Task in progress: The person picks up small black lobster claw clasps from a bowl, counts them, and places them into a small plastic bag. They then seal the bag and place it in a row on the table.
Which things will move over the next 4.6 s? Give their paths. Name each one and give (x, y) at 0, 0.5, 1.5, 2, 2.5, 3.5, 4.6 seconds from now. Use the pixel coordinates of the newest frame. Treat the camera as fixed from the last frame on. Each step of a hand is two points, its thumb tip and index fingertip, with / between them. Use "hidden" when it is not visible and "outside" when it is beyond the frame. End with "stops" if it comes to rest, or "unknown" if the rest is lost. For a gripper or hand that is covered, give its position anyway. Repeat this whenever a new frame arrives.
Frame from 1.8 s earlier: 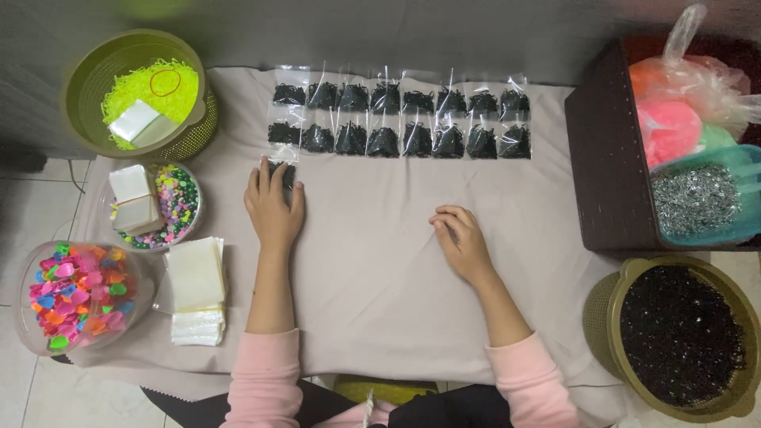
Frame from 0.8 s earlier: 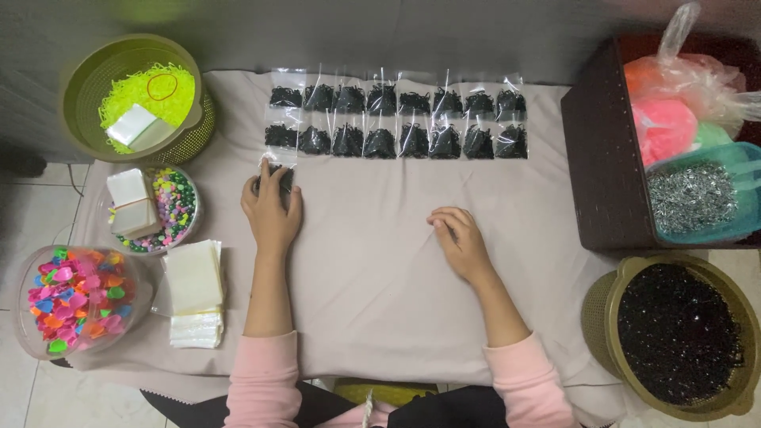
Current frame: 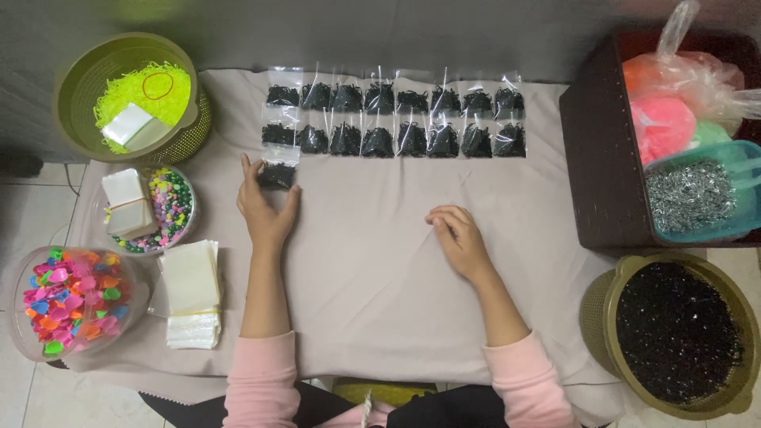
small clear plastic bag: hidden hidden hidden hidden hidden (381, 218) (436, 228)
right hand: (436, 216)/(426, 221) (436, 217)/(426, 222) (440, 212)/(429, 218) (440, 212)/(428, 218) (440, 219)/(429, 225) (455, 214)/(428, 221) (438, 224)/(444, 226)

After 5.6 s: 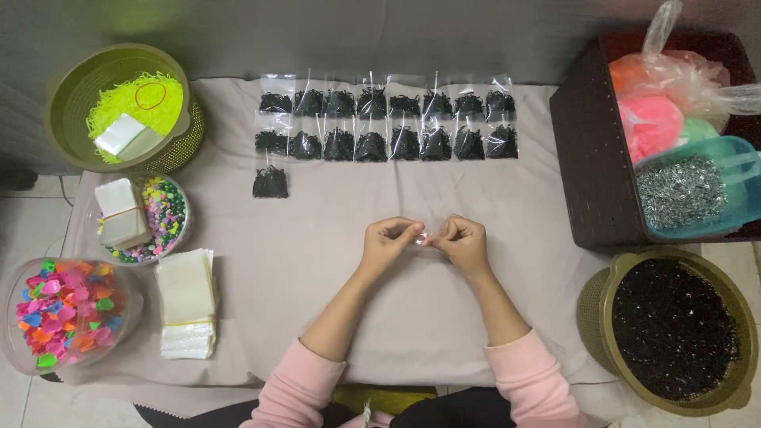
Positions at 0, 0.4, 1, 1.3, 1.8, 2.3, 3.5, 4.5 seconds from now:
left hand: (424, 225)/(424, 226) (420, 220)/(421, 225) (420, 221)/(419, 224) (418, 222)/(418, 225) (418, 222)/(417, 223) (430, 234)/(426, 216) (426, 230)/(422, 206) (427, 235)/(425, 218)
right hand: (422, 238)/(448, 245) (420, 239)/(440, 229) (423, 235)/(444, 225) (424, 235)/(443, 225) (423, 232)/(430, 226) (432, 225)/(428, 233) (452, 216)/(423, 218) (461, 222)/(453, 187)

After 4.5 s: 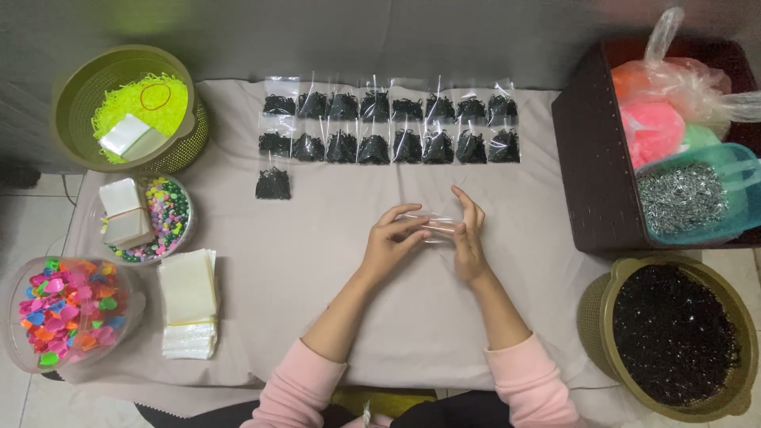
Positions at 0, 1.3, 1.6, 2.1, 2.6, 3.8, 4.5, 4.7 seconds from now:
small clear plastic bag: (432, 228) (408, 217) (408, 217) (409, 217) (410, 215) (416, 217) (428, 222) (431, 224)
bunch of small black clasps: hidden hidden hidden (664, 332) (681, 329) (462, 196) (445, 218) (441, 221)
left hand: (429, 237)/(427, 220) (404, 217)/(403, 205) (402, 216)/(401, 204) (404, 216)/(403, 205) (405, 215)/(403, 204) (415, 215)/(409, 202) (420, 221)/(415, 208) (423, 225)/(419, 209)
right hand: (464, 224)/(455, 190) (621, 328)/(667, 319) (612, 334)/(640, 329) (639, 323)/(659, 320) (667, 322)/(685, 322) (462, 201)/(474, 191) (452, 222)/(446, 213) (450, 226)/(443, 214)

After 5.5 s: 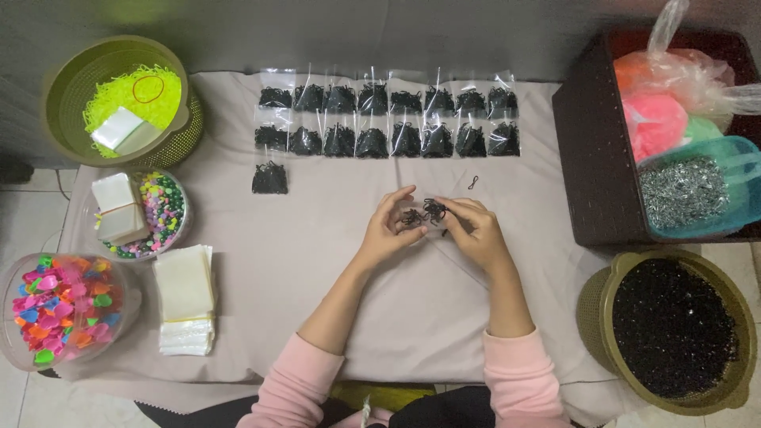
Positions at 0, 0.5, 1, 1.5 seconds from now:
right hand: (445, 212)/(435, 199) (446, 210)/(429, 204) (458, 207)/(440, 215) (445, 216)/(421, 211)

